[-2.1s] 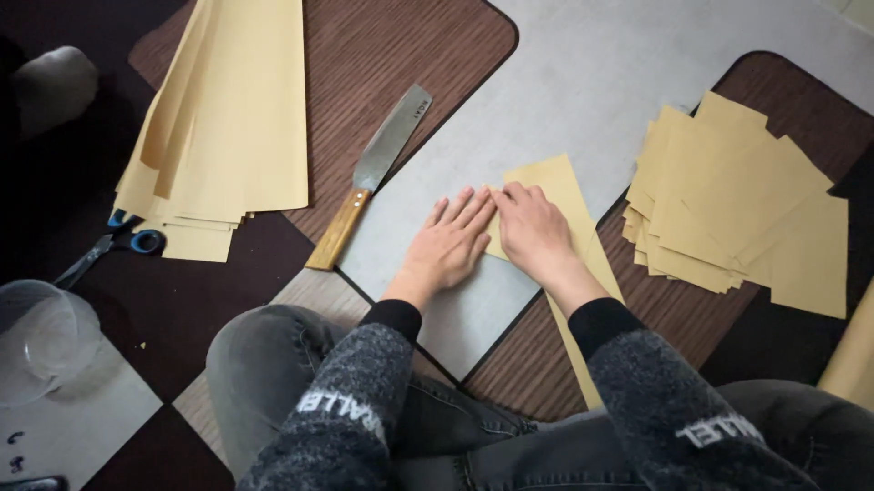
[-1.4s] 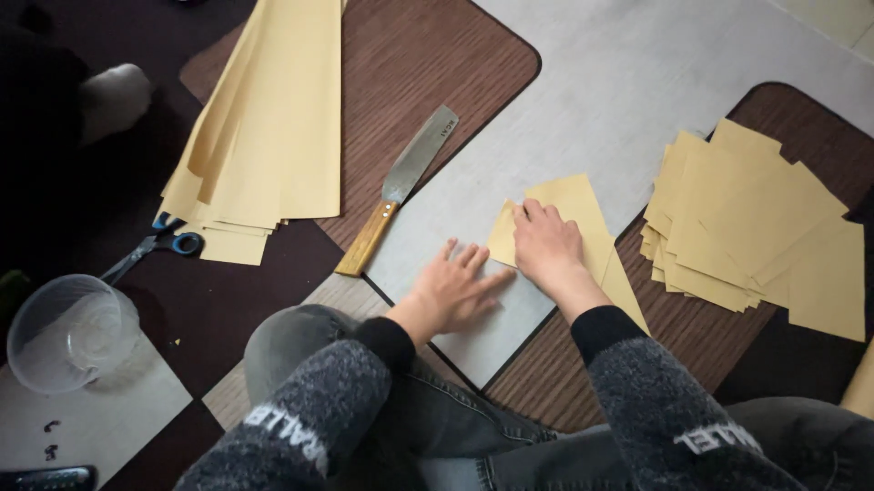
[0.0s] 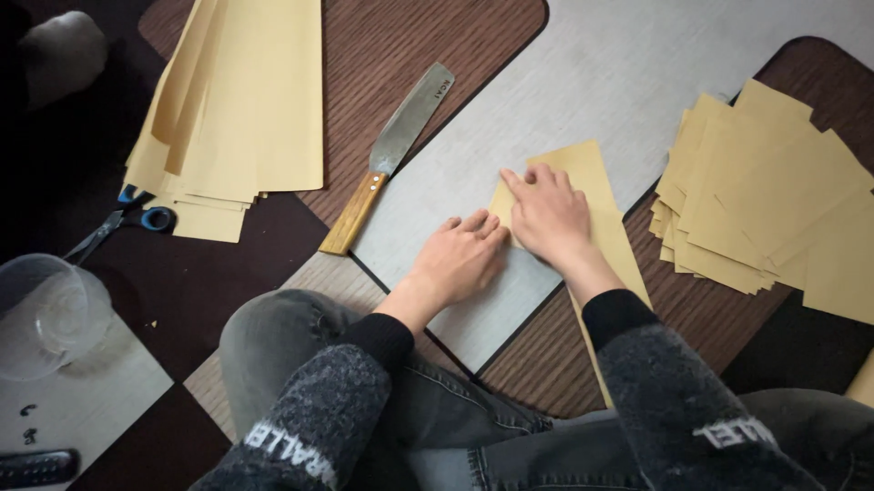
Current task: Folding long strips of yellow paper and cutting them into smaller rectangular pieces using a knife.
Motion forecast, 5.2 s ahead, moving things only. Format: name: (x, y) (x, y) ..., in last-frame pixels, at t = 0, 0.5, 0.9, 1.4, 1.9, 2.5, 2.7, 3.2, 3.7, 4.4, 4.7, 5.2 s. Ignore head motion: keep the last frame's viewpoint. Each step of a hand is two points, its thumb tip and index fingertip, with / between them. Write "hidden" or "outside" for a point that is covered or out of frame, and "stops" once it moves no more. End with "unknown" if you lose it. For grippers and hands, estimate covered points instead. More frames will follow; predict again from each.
folded yellow paper: (553, 215) (553, 211) (555, 213) (552, 213) (550, 214) (539, 248) (529, 256) (531, 274) (532, 272) (579, 264) (630, 212) (639, 201)
left hand: (496, 264)/(500, 227) (484, 234)/(505, 183) (488, 213)/(507, 180) (477, 264)/(498, 237) (479, 301)/(483, 279) (471, 268)/(468, 235) (474, 260)/(472, 214) (472, 261)/(471, 233) (502, 232)/(497, 220) (512, 226)/(508, 221) (384, 182)/(369, 161) (365, 186)/(354, 163)
right hand: (521, 205)/(506, 180) (519, 206)/(507, 173) (514, 197)/(505, 170) (523, 204)/(508, 169) (539, 203)/(537, 168) (545, 264)/(584, 218) (534, 275)/(562, 222) (526, 284)/(548, 236) (543, 272)/(550, 253) (582, 284)/(593, 284) (646, 231)/(635, 223) (653, 220)/(638, 209)

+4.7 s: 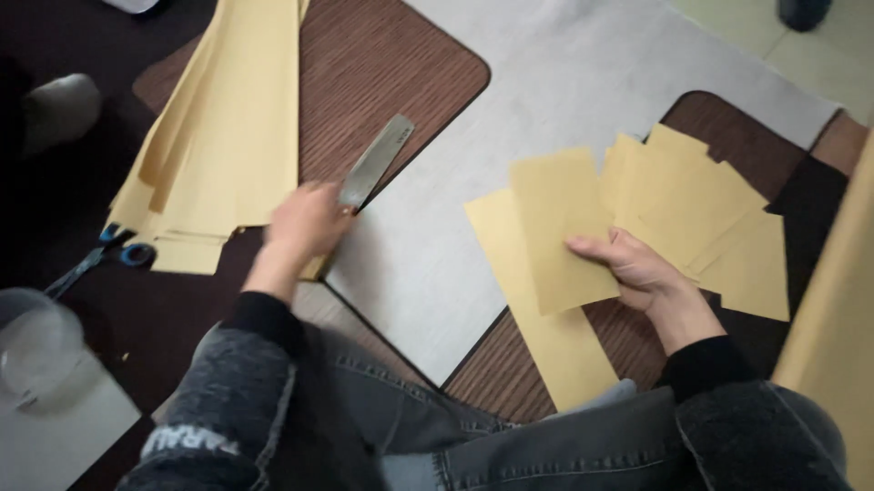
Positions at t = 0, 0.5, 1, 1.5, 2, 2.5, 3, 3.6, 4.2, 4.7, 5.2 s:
knife with wooden handle: (352, 195) (343, 189) (413, 204) (402, 207) (403, 209) (402, 209) (433, 217) (455, 221) (456, 224) (454, 222) (461, 224)
folded yellow paper: (564, 232) (570, 222) (589, 220) (596, 216) (597, 216) (595, 217) (566, 229) (532, 247) (544, 245) stops
left hand: (352, 215)/(337, 199) (334, 222)/(324, 202) (393, 249)/(366, 225) (374, 238)/(360, 213) (373, 243)/(361, 215) (373, 243)/(362, 216) (403, 245)/(392, 223) (424, 247)/(413, 226) (422, 254)/(411, 231) stops
right hand: (578, 246)/(569, 241) (582, 237)/(571, 229) (601, 235)/(590, 232) (610, 232)/(599, 228) (611, 231)/(600, 228) (610, 230)/(600, 227) (573, 243)/(573, 244) (537, 262)/(543, 263) (546, 258)/(554, 258) stops

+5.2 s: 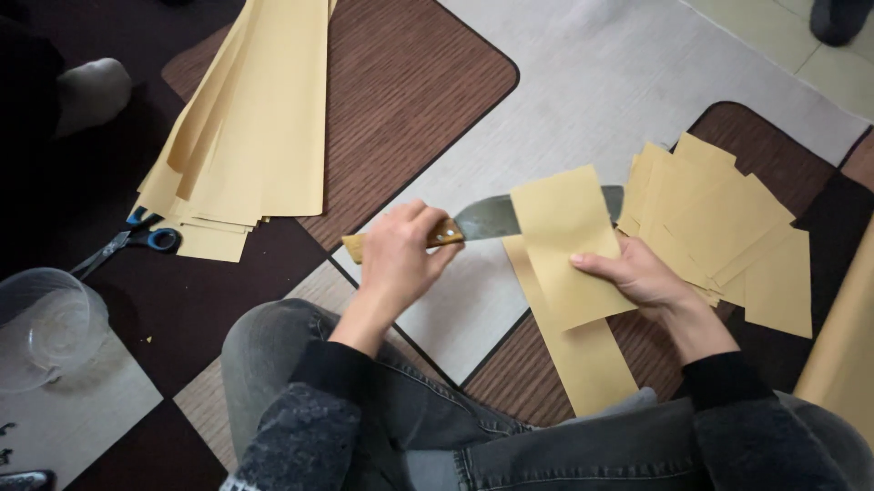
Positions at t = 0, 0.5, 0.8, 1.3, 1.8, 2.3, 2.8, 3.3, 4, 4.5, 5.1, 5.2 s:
knife with wooden handle: (486, 220) (487, 219) (466, 206) (495, 222) (464, 208) (494, 220) (464, 208) (494, 224) (495, 226) (472, 216) (484, 221) (480, 218)
folded yellow paper: (572, 248) (560, 252) (593, 234) (554, 252) (583, 236) (558, 251) (585, 238) (557, 260) (563, 261) (572, 260) (558, 273) (559, 274)
left hand: (454, 245)/(444, 225) (457, 244)/(448, 223) (433, 232)/(422, 210) (464, 244)/(456, 223) (433, 235)/(424, 212) (463, 243)/(455, 220) (431, 236)/(422, 211) (463, 245)/(456, 223) (464, 250)/(457, 227) (440, 243)/(431, 219) (451, 245)/(444, 222) (445, 241)/(440, 219)
right hand: (574, 261)/(579, 262) (567, 268)/(573, 271) (598, 251)/(604, 255) (563, 268)/(569, 267) (590, 255)/(596, 258) (566, 268)/(571, 267) (591, 256)/(598, 257) (564, 273)/(570, 274) (570, 278)/(576, 277) (578, 274)/(587, 275) (567, 289)/(575, 290) (569, 288)/(578, 290)

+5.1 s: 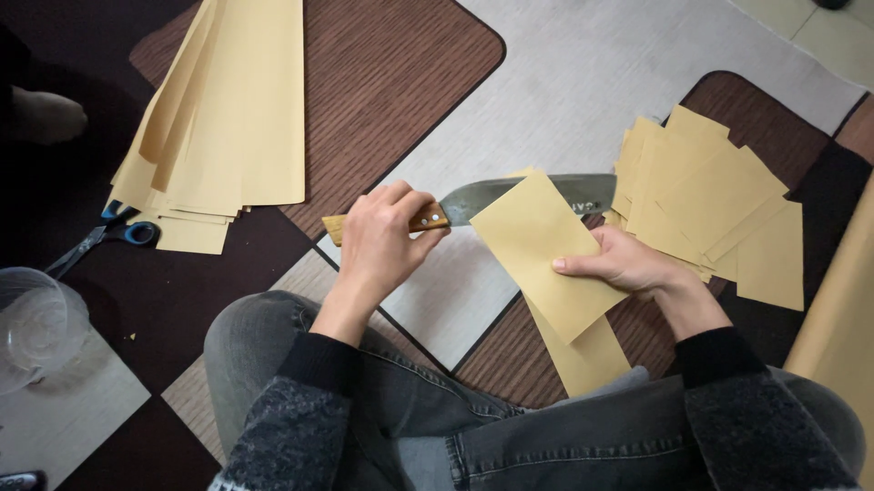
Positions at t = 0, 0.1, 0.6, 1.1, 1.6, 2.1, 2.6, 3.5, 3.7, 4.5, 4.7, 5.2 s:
knife with wooden handle: (470, 205) (465, 202) (457, 198) (429, 170) (390, 178) (389, 185) stops
folded yellow paper: (550, 255) (551, 255) (557, 250) (553, 250) (578, 205) (569, 211) (521, 219) (698, 180) (682, 176) (690, 175) stops
long yellow paper strip: (575, 348) (575, 348) (575, 348) (575, 348) (575, 348) (575, 348) (575, 348) (575, 348) (575, 348) (602, 316) (582, 317) (565, 299)
left hand: (438, 231)/(430, 208) (432, 227)/(425, 204) (423, 224)/(416, 200) (406, 208)/(391, 186) (384, 206)/(367, 191) (413, 210)/(394, 185) (500, 234)/(492, 243) (480, 225)/(479, 225) (479, 230)/(478, 226) (473, 275)/(476, 244) (475, 268)/(474, 237) (476, 272)/(473, 249)
right hand: (560, 271)/(568, 271) (562, 270)/(571, 271) (565, 265)/(575, 268) (561, 264)/(569, 263) (580, 220)/(581, 222) (569, 220)/(566, 226) (535, 246)/(532, 247) (706, 215)/(698, 223) (726, 214)/(765, 211) (532, 271)/(577, 228) (542, 261)/(551, 252) (526, 263)/(540, 253)

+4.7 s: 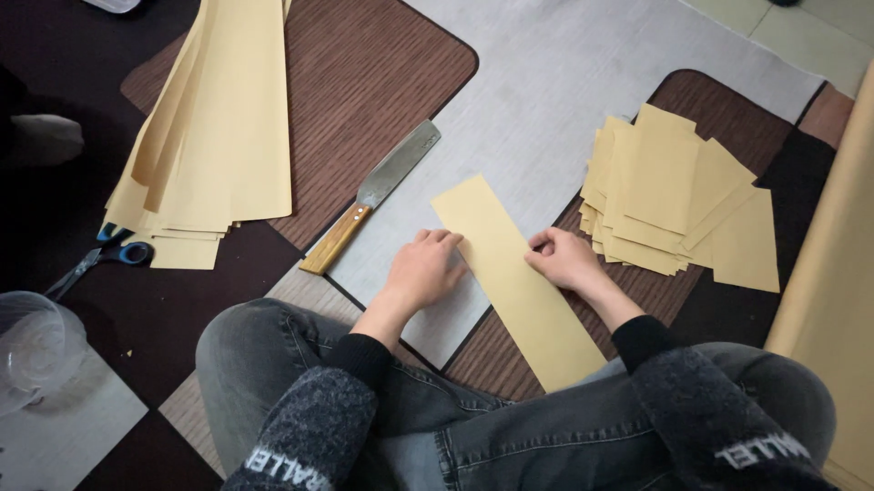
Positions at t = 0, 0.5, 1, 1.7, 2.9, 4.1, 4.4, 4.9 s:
long yellow paper strip: (518, 282) (515, 281) (510, 250) (452, 199) (491, 216) (510, 212) stops
left hand: (460, 268)/(458, 239) (462, 272)/(458, 251) (473, 208)/(474, 224) (386, 186)/(378, 165) (510, 267)/(497, 222) (465, 242)/(469, 207) stops
right hand: (525, 259)/(534, 250) (510, 261)/(524, 252) (524, 231)/(518, 214) (545, 232)/(548, 232) (536, 232)/(539, 237) (557, 228)/(557, 233) stops

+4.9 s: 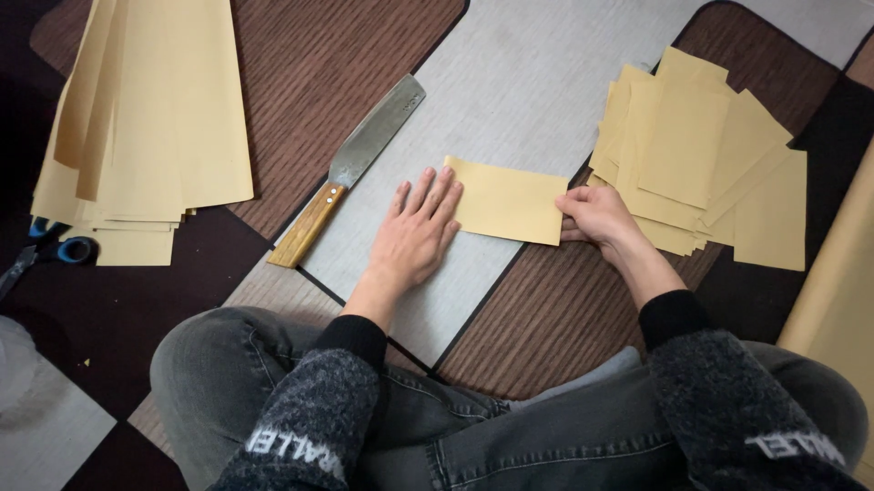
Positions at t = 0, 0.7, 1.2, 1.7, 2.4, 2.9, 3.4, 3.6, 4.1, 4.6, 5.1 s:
long yellow paper strip: (504, 202) (503, 204) (503, 207) (505, 205) (509, 210) (507, 206) (506, 204) (507, 202) (509, 200) (499, 228) (465, 247)
left hand: (457, 224)/(459, 183) (462, 228)/(460, 188) (464, 234)/(461, 190) (466, 236)/(460, 189) (458, 280)/(461, 228) (454, 285)/(461, 230) (454, 292)/(463, 231) (455, 292)/(466, 229) (455, 291)/(467, 225) (446, 257)/(447, 207) (425, 232)/(406, 210)
right hand: (560, 199)/(560, 205) (560, 201)/(563, 207) (568, 195)/(578, 203) (468, 201)/(460, 184) (472, 199)/(465, 184) (465, 215)/(451, 191) (465, 204)/(451, 178) (466, 193)/(452, 170) (477, 172)/(471, 145) (511, 223)/(531, 192) (491, 270)/(501, 245)

